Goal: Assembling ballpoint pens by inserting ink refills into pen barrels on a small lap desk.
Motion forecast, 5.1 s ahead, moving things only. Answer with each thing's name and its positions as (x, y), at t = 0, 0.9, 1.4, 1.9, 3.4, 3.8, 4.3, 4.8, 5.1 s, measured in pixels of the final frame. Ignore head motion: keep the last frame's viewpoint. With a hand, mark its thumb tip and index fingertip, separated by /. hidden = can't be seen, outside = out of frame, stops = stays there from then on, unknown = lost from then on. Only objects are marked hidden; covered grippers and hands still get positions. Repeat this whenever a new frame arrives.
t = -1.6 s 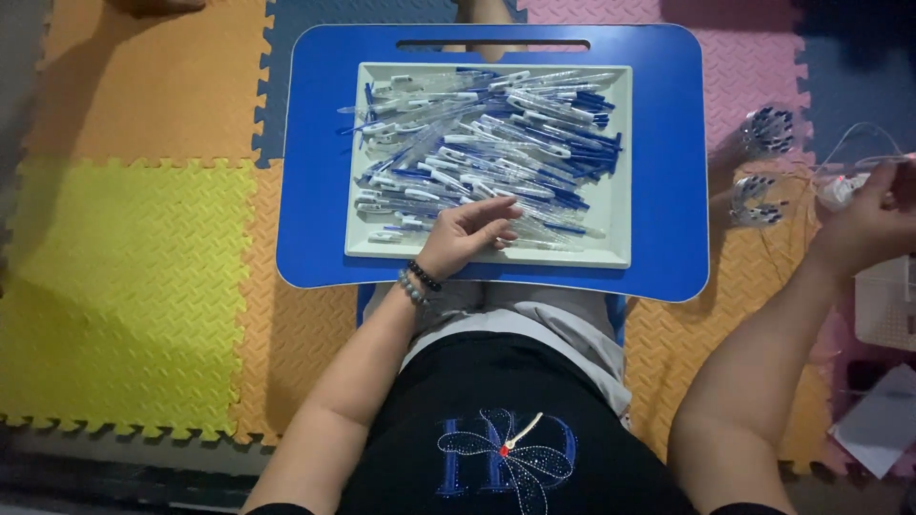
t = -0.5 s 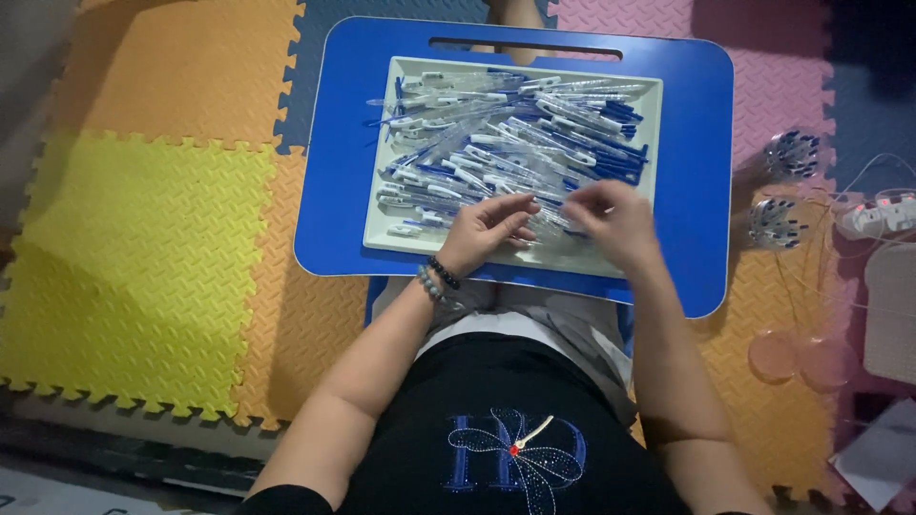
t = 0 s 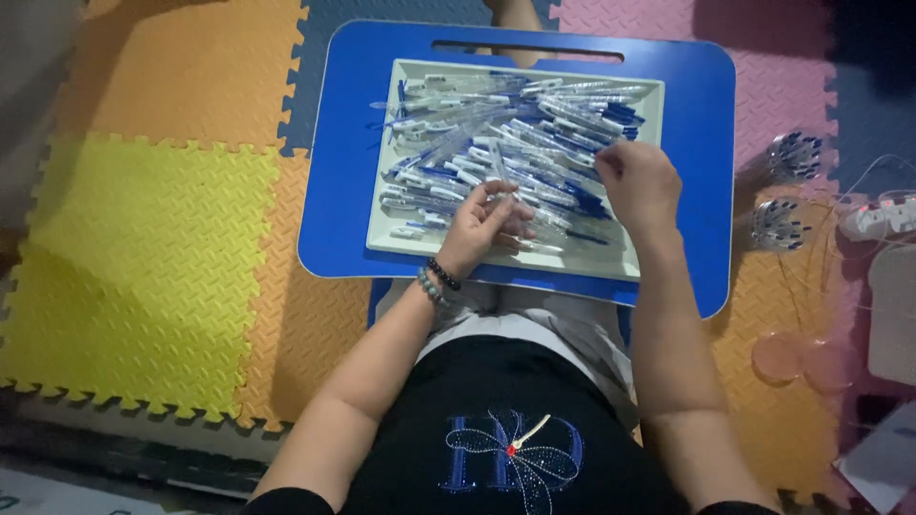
clear pen barrel with white clip: (504, 185) (521, 179) (536, 180) (538, 184) (535, 185) (534, 189) (530, 187) (547, 191) (546, 194)
thin blue ink refill: hidden hidden hidden hidden hidden hidden (605, 163) (625, 127) (612, 129)
left hand: (507, 202)/(513, 187) (520, 223)/(524, 182) (521, 233)/(531, 188) (520, 238)/(532, 190) (523, 235)/(530, 192) (524, 235)/(529, 193) (522, 236)/(527, 195) (524, 240)/(533, 204) (523, 241)/(533, 205)
right hand: (598, 168)/(603, 160) (562, 174)/(569, 170) (570, 113)/(570, 103) (554, 134)/(553, 125) (580, 181)/(583, 176) (581, 180)/(586, 178) (621, 136)/(623, 139) (690, 81)/(696, 85) (656, 84)/(664, 87)

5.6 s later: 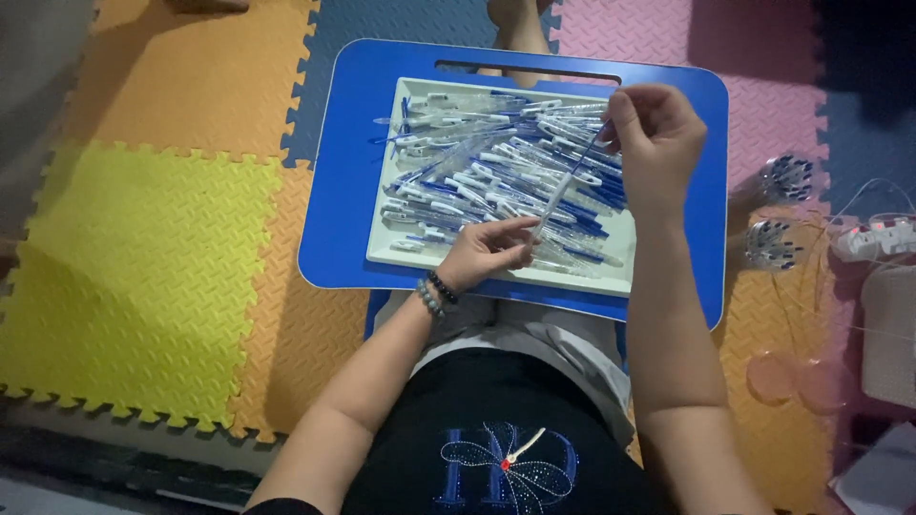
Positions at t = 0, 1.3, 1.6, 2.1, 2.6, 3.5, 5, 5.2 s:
small blue pen plunger: hidden hidden hidden hidden (596, 170) (592, 142) (569, 148) (567, 150)
right hand: (613, 101)/(622, 96) (572, 159)/(570, 151) (581, 155)/(574, 146) (587, 207)/(591, 202) (594, 185)/(605, 172) (584, 150)/(592, 111) (574, 136)/(582, 114) (572, 136)/(580, 114)

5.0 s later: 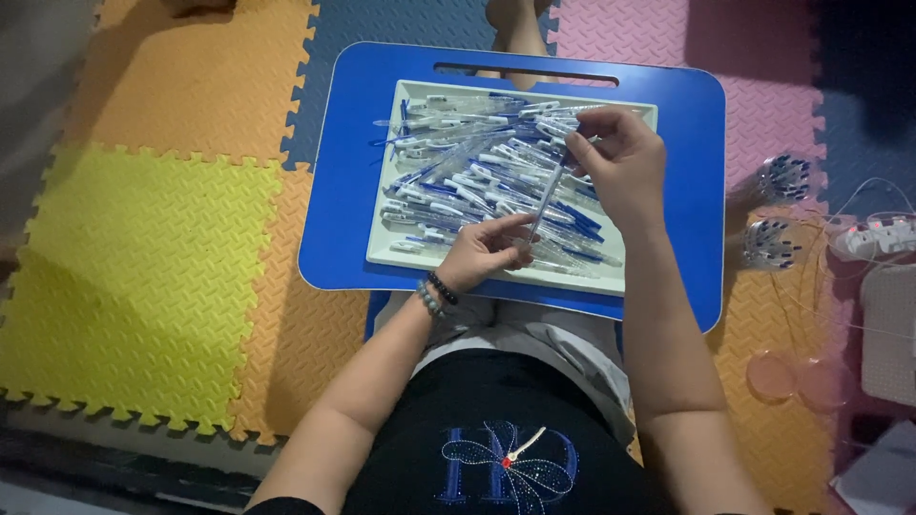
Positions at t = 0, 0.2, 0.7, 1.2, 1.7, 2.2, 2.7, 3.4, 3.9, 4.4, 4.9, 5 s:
right hand: (573, 138)/(581, 116) (572, 137)/(579, 116) (566, 143)/(573, 124) (570, 145)/(571, 124) (570, 143)/(580, 131) (572, 136)/(579, 129) (573, 138)/(577, 127) (573, 145)/(576, 127) (569, 151)/(566, 131) (564, 152)/(574, 140) (563, 156)/(569, 150) (562, 156)/(568, 151)

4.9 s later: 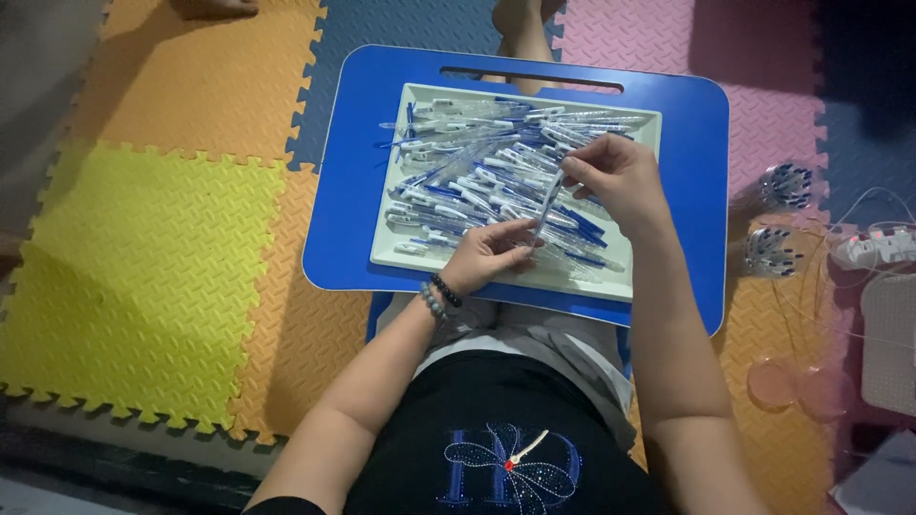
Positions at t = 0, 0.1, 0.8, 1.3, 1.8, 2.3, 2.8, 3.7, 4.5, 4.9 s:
clear pen barrel with white clip: (547, 207) (547, 208) (548, 205) (549, 205) (546, 204) (549, 202) (548, 205) (549, 202) (665, 175) hidden
right hand: (566, 164)/(571, 158) (565, 164)/(571, 159) (568, 160)/(571, 156) (571, 165)/(570, 158) (567, 165)/(568, 161) (574, 166)/(573, 156) (568, 168)/(573, 170) (569, 166)/(570, 153) (723, 149)/(748, 128) outside

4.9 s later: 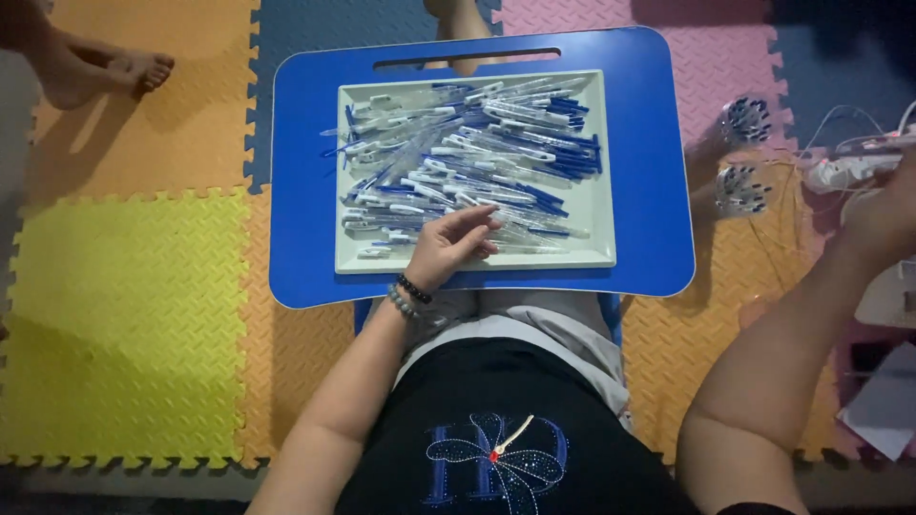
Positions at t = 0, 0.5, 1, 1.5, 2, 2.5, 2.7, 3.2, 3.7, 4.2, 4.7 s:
clear pen barrel with white clip: hidden hidden hidden hidden (476, 206) (474, 205) (472, 199) (488, 202) (490, 202) stops
left hand: (485, 234)/(493, 206) (482, 236)/(490, 209) (484, 233)/(493, 209) (485, 230)/(492, 209) (480, 224)/(484, 207) (476, 230)/(471, 188) (474, 228)/(470, 187) (485, 240)/(485, 196) stops
right hand: outside/(894, 143) (793, 181)/(812, 168) (611, 166)/(619, 160) (572, 203)/(579, 197) (492, 246)/(494, 236) (560, 157)/(558, 149) (548, 157)/(551, 154) (525, 136)/(528, 130) (504, 141)/(510, 135) (494, 152)/(500, 145) (493, 163)/(499, 157)

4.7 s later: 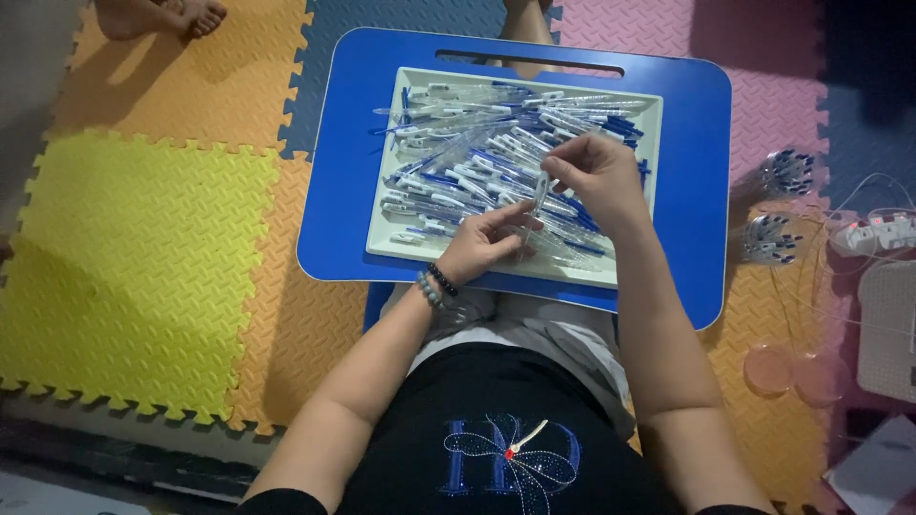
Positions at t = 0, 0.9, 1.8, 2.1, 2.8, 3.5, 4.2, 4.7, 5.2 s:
thin blue ink refill: hidden hidden hidden hidden (606, 110) (593, 116) (590, 118) (567, 140) hidden
right hand: (546, 162)/(552, 156) (516, 158)/(517, 151) (523, 163)/(526, 161) (531, 173)/(535, 169) (593, 128)/(645, 64) (585, 126)/(629, 69) (584, 125)/(624, 66) (563, 146)/(583, 94) (572, 158)/(572, 146)

